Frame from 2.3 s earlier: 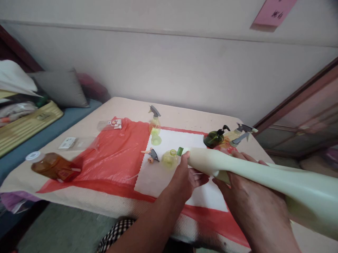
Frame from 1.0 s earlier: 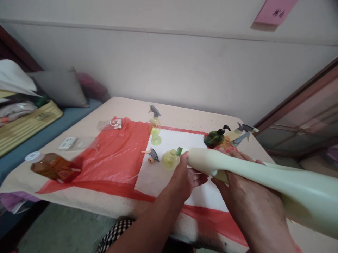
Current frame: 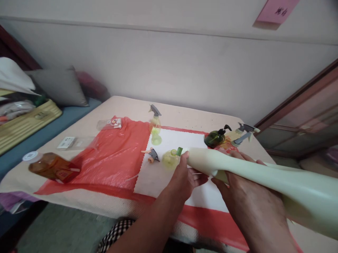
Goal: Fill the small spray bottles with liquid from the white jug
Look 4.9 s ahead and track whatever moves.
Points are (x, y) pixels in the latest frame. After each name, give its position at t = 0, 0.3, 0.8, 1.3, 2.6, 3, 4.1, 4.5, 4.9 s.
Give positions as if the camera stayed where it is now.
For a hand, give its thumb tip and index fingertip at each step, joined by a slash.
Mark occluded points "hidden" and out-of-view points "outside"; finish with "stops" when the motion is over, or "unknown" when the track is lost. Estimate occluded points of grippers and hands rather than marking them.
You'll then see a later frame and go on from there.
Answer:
white jug with green spout: (262, 180) (264, 180) (270, 183) (227, 162) (205, 143) (208, 143) stops
translucent yellow spray bottle: (170, 160) (170, 160) (170, 160) (170, 160) (170, 160) (170, 160) (172, 156) (180, 157) (180, 157)
gray and peach trigger spray head: (153, 155) (153, 155) (153, 155) (153, 155) (151, 141) (148, 124) (168, 134) (162, 131) (161, 129)
left hand: (188, 151)/(203, 158) (188, 151)/(202, 158) (189, 151)/(201, 160) (184, 146)/(181, 148) (153, 148)/(151, 146) (157, 129)/(149, 125) (172, 141)/(169, 137) (165, 136)/(162, 132) (166, 136)/(159, 126)
right hand: (220, 171)/(220, 150) (220, 172)/(218, 148) (221, 173)/(226, 149) (221, 162)/(228, 161) (207, 155)/(211, 152) (204, 157)/(211, 153) (167, 167)/(179, 149) (174, 166)/(190, 151) (174, 166)/(191, 152)

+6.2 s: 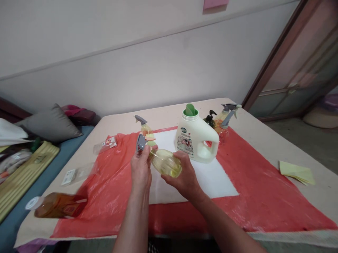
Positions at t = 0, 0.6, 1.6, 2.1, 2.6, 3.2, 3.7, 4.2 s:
translucent yellow spray bottle: (166, 163) (162, 169) (164, 170) (161, 168) (160, 170) (158, 171) stops
gray and peach trigger spray head: (142, 143) (143, 143) (141, 144) (140, 141) (135, 146) (129, 152) (127, 153) (125, 153)
left hand: (148, 144)/(149, 145) (147, 145)/(148, 147) (146, 148)/(149, 149) (142, 146)/(146, 146) (144, 149)/(148, 147) (137, 146)/(144, 155) (137, 147)/(143, 154) (133, 147)/(142, 154)
right hand: (163, 174)/(173, 156) (173, 159)/(168, 160) (172, 160)/(161, 166) (169, 166)/(165, 160) (157, 182)/(171, 159) (169, 180)/(155, 177) (164, 176)/(163, 161) (164, 183)/(158, 175)

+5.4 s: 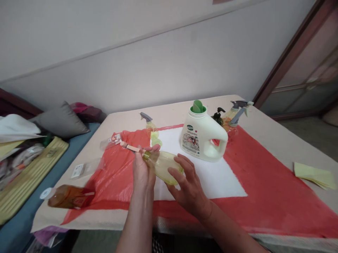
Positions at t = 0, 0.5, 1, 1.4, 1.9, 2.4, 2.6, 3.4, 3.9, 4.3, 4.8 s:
translucent yellow spray bottle: (164, 167) (165, 168) (166, 168) (165, 169) (163, 169) (163, 168) (164, 170) (162, 168) (163, 169) (161, 172) (163, 177)
gray and peach trigger spray head: (132, 148) (132, 149) (136, 148) (137, 148) (138, 146) (139, 145) (139, 145) (137, 146) (140, 147) (137, 145) (142, 145)
left hand: (139, 144)/(148, 150) (140, 144)/(149, 150) (144, 144)/(151, 150) (144, 143)/(153, 150) (144, 144)/(149, 151) (147, 145)/(152, 151) (146, 143)/(154, 150) (144, 148)/(150, 150) (148, 149)/(151, 151) (144, 144)/(153, 150) (149, 147)/(156, 152)
right hand: (173, 179)/(169, 171) (169, 179)/(170, 169) (166, 182)/(173, 163) (167, 182)/(172, 160) (179, 160)/(169, 159) (163, 183)/(169, 158) (162, 184)/(169, 161) (160, 184)/(170, 156) (162, 183)/(171, 156) (161, 187)/(166, 166) (176, 170)/(157, 180)

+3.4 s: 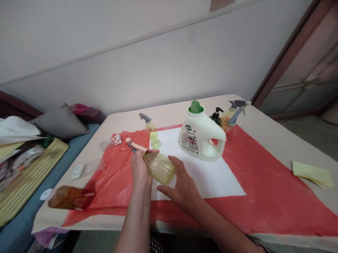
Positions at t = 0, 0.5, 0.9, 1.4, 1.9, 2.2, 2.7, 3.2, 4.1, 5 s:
translucent yellow spray bottle: (161, 168) (162, 169) (159, 172) (161, 177) (168, 168) (166, 163) (170, 162) (164, 172) (163, 187) (173, 179)
gray and peach trigger spray head: (136, 146) (139, 148) (135, 146) (141, 145) (150, 135) (148, 132) (158, 135) (149, 143) (145, 152) (162, 153)
left hand: (143, 148)/(148, 151) (146, 149)/(150, 151) (143, 145)/(151, 150) (148, 148)/(154, 152) (149, 146)/(159, 143) (166, 155)/(159, 145) (176, 156)/(165, 147) (154, 146)/(159, 148) (156, 164)/(157, 166) (174, 168)/(172, 148)
right hand: (159, 184)/(169, 157) (161, 183)/(170, 156) (160, 187)/(164, 166) (174, 170)/(156, 180) (181, 160)/(160, 172) (179, 156)/(164, 160) (163, 176)/(176, 151) (162, 189)/(166, 159) (172, 208)/(159, 175) (172, 202)/(169, 165)

